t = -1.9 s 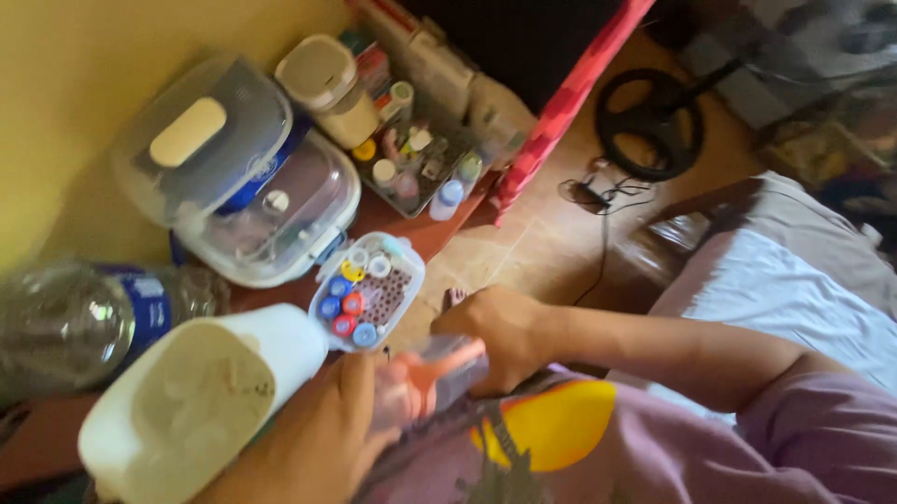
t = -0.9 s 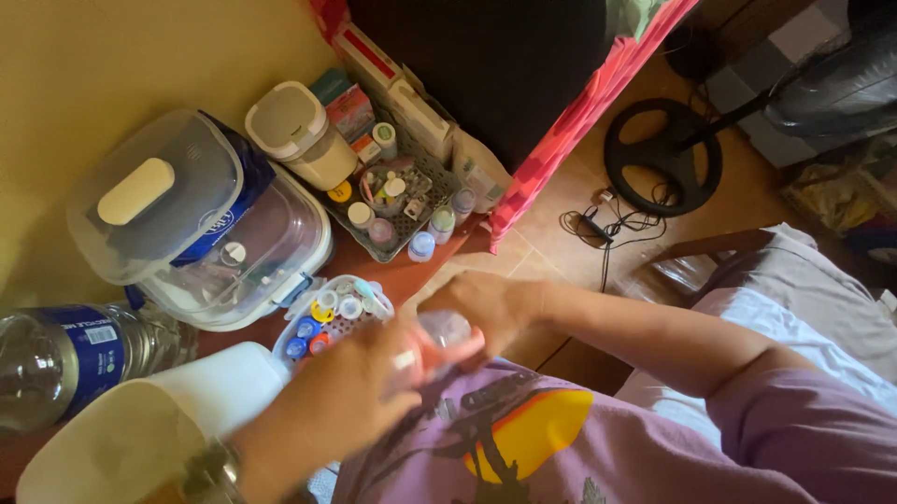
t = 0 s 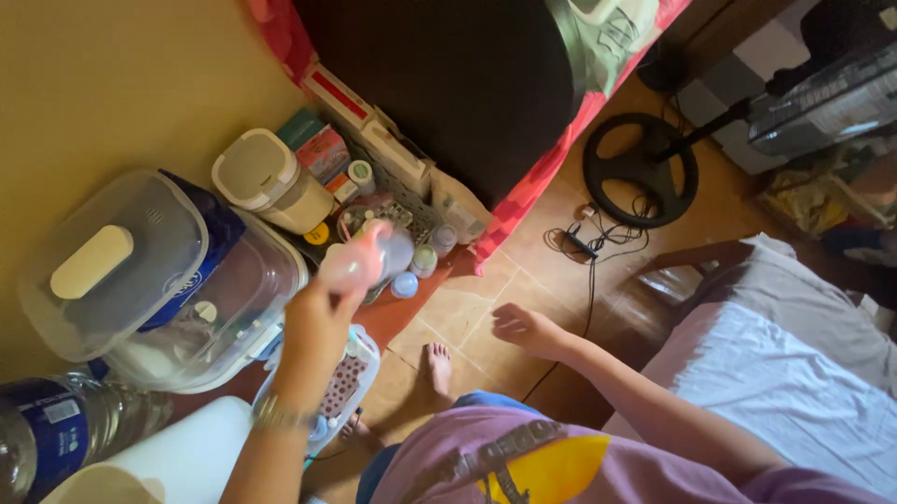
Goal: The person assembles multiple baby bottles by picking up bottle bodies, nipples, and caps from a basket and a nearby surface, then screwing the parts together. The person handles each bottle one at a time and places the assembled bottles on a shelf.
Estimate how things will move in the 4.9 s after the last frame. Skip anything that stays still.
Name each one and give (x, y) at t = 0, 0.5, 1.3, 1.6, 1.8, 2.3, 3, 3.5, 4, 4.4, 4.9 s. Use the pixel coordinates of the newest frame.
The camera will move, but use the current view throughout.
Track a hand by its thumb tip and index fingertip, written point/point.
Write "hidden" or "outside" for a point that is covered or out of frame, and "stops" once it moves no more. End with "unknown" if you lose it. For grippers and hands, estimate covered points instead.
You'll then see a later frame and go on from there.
baby bottle with pink handles: (364, 262) (404, 188) (526, 269) (530, 295) (528, 281) (517, 272) (511, 269) (511, 275) (504, 293) (502, 309) (500, 309)
left hand: (365, 290)/(346, 286) (397, 211)/(400, 216) (419, 227)/(423, 216) (420, 231)/(420, 236) (421, 242)/(417, 246) (400, 222)/(400, 221) (405, 220)/(408, 217) (397, 177)/(391, 178) (335, 267)/(321, 274) (369, 274)/(341, 279) (351, 259)/(330, 262)
right hand: (492, 333)/(493, 315) (550, 336)/(550, 330) (513, 299)/(540, 250) (509, 311)/(540, 273) (509, 307)/(538, 260) (507, 296)/(526, 255) (507, 290)/(521, 253) (498, 300)/(518, 258) (494, 320)/(508, 273) (496, 332)/(508, 288) (491, 333)/(506, 289)

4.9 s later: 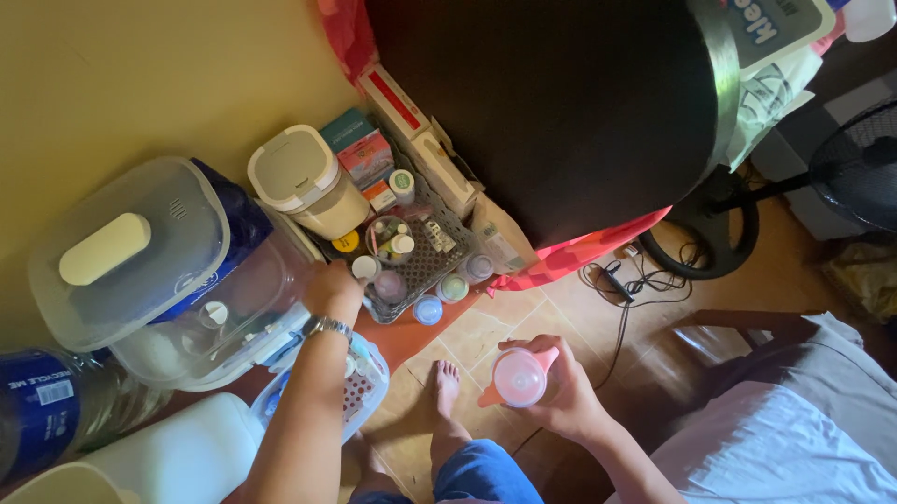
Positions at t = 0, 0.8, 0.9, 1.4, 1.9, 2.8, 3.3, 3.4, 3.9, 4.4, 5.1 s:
baby bottle with pink handles: (519, 378) (519, 375) (517, 374) (516, 374) (522, 373) (550, 352) (544, 349) (543, 347) (537, 348) (537, 342) (526, 327)
silver pill blister pack: (439, 235) (439, 235) (439, 235) (439, 235) (439, 235) hidden hidden hidden hidden (460, 244) hidden
left hand: (365, 277)/(343, 275) (339, 261)/(345, 255) (337, 255)/(344, 250) (339, 267)/(343, 243) (431, 237)/(442, 222) (442, 242)/(424, 243) (443, 240)/(440, 246) (451, 244)/(446, 244) (482, 247)/(466, 251) (471, 252)/(464, 255) (463, 227)/(461, 236)
right hand: (505, 405)/(528, 356) (506, 405)/(527, 352) (506, 404)/(525, 353) (504, 401)/(524, 352) (513, 393)/(533, 350) (532, 375)/(559, 334) (534, 369)/(550, 329) (532, 364)/(550, 328) (525, 362)/(544, 327) (529, 359)/(546, 321) (505, 351)/(535, 311)

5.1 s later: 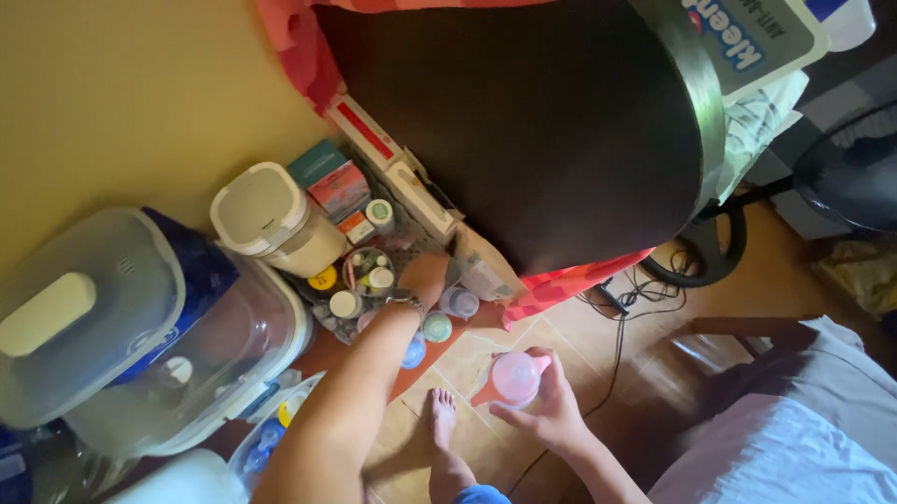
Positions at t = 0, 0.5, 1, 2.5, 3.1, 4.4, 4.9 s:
baby bottle with pink handles: (513, 379) (504, 366) (469, 369) (405, 248) stops
clear baby bottle body: hidden hidden hidden hidden hidden (407, 452) (449, 455)
dark blue bottle collar with nipple: hidden hidden (271, 448) (271, 448) (271, 448) (271, 448) (286, 427)
left hand: (443, 267)/(442, 275) (315, 301)/(300, 287) (479, 415)/(472, 328) outside outside (308, 427)/(292, 428) (317, 409)/(297, 415)
right hand: (492, 410)/(520, 361) (481, 403)/(513, 349) (452, 410)/(501, 319) (370, 491)/(347, 446) outside (388, 503)/(405, 431) outside/(448, 427)

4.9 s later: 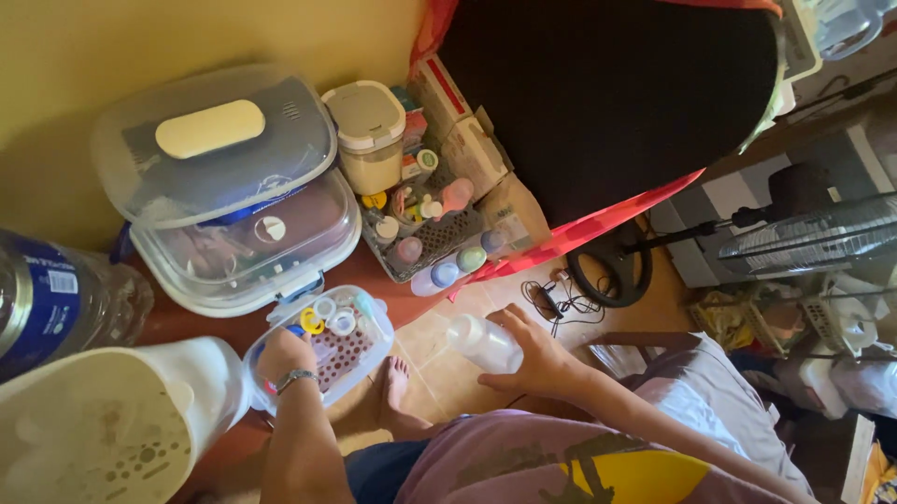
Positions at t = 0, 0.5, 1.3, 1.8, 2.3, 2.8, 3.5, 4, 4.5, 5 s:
clear baby bottle body: (485, 343) (368, 361) outside outside (282, 465) (278, 478) (269, 475) (327, 442) (317, 469) (436, 361)
dark blue bottle collar with nipple: (294, 333) (274, 425) hidden hidden (115, 433) (135, 447) (165, 439) (249, 452) outside (392, 372)
clear bottle cap: hidden hidden hidden hidden hidden (21, 468) (86, 375) (80, 418) outside (369, 364)
left hand: (306, 336)/(282, 341) (322, 400)/(303, 369) outside/(149, 470) outside (59, 446)/(60, 434) (18, 466)/(56, 423) (106, 394)/(101, 366) (87, 439)/(81, 397) outside/(231, 475) (379, 384)/(385, 343)
right hand: (477, 382)/(485, 321) (392, 384)/(364, 338) outside outside (264, 488)/(258, 442) outside/(245, 461) outside/(242, 439) (305, 495)/(319, 407) outside/(311, 439) (446, 378)/(456, 319)

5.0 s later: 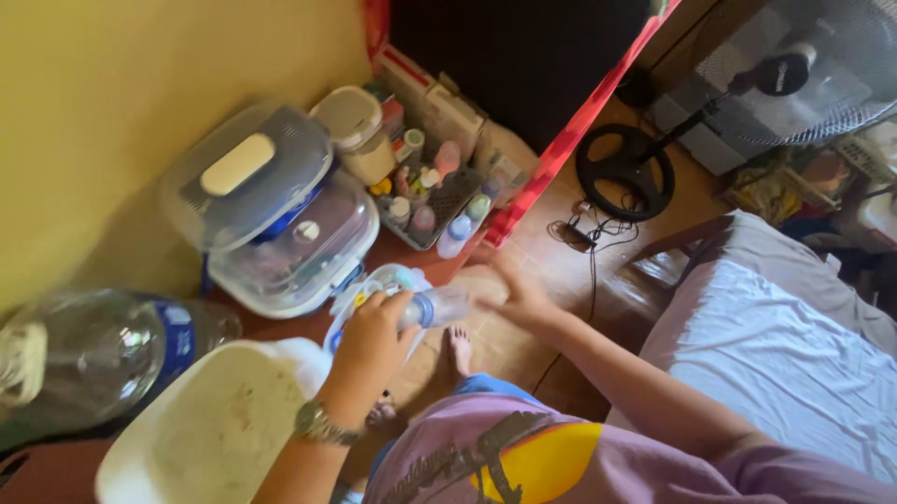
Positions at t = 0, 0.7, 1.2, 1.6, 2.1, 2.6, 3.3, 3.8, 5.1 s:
clear baby bottle body: (460, 298) (437, 264) (443, 261) (444, 262) (446, 265) (446, 255) (423, 260) stops
dark blue bottle collar with nipple: (421, 309) hidden hidden hidden hidden hidden (431, 248) stops
clear bottle cap: (402, 312) hidden hidden hidden hidden hidden (432, 246) stops
baby bottle with light blue collar: (454, 235) (454, 235) (454, 235) (454, 235) (454, 235) (462, 233) (441, 236) (423, 238) (423, 238)
left hand: (417, 329)/(412, 294) (435, 269)/(437, 262) (437, 264)/(439, 261) (440, 266)/(440, 260) (447, 273)/(438, 259) (451, 265)/(437, 251) (433, 291)/(429, 277) (259, 405)/(231, 435) (239, 447)/(244, 458)
right hand: (471, 308)/(466, 259) (491, 221)/(483, 192) (502, 198)/(501, 197) (489, 228)/(476, 209) (491, 237)/(466, 203) (458, 232)/(460, 228) (469, 278)/(440, 247) (359, 343)/(326, 321) (387, 306)/(376, 320)

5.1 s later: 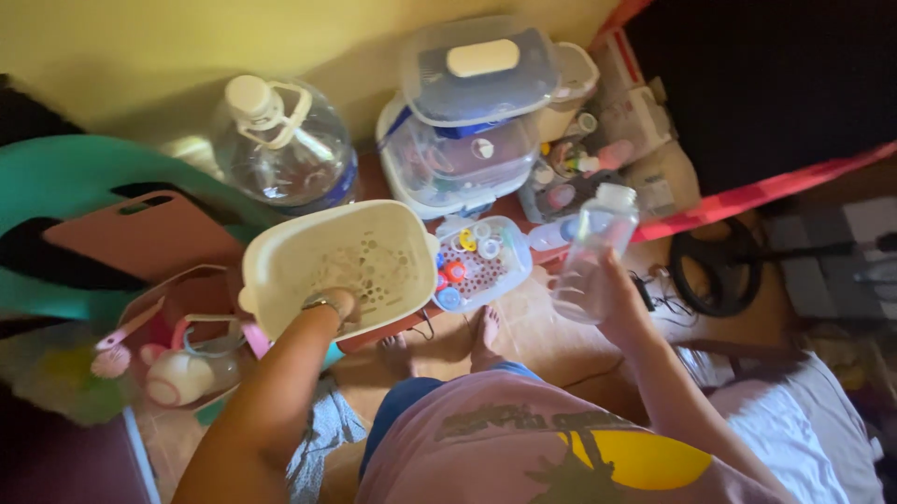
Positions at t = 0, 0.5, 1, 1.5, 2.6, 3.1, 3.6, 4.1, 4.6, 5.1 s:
clear baby bottle body: (594, 255) (528, 260) (557, 271) (507, 270) (443, 278) (443, 277) (445, 281) (446, 281) (446, 281) (474, 272)
left hand: (359, 303)/(352, 314) (322, 295)/(324, 298) (399, 304)/(375, 297) (349, 302)/(347, 293) (384, 279)/(396, 271) (373, 282)/(379, 267) (384, 290)/(376, 280) (376, 269)/(367, 277) (371, 263)/(363, 273) (397, 233)/(411, 216)
right hand: (610, 254)/(575, 261) (506, 291)/(527, 235) (530, 297)/(554, 242) (491, 306)/(496, 254) (438, 303)/(444, 248) (422, 307)/(433, 245) (432, 312)/(441, 252) (440, 312)/(439, 261) (443, 311)/(443, 261) (464, 305)/(476, 244)

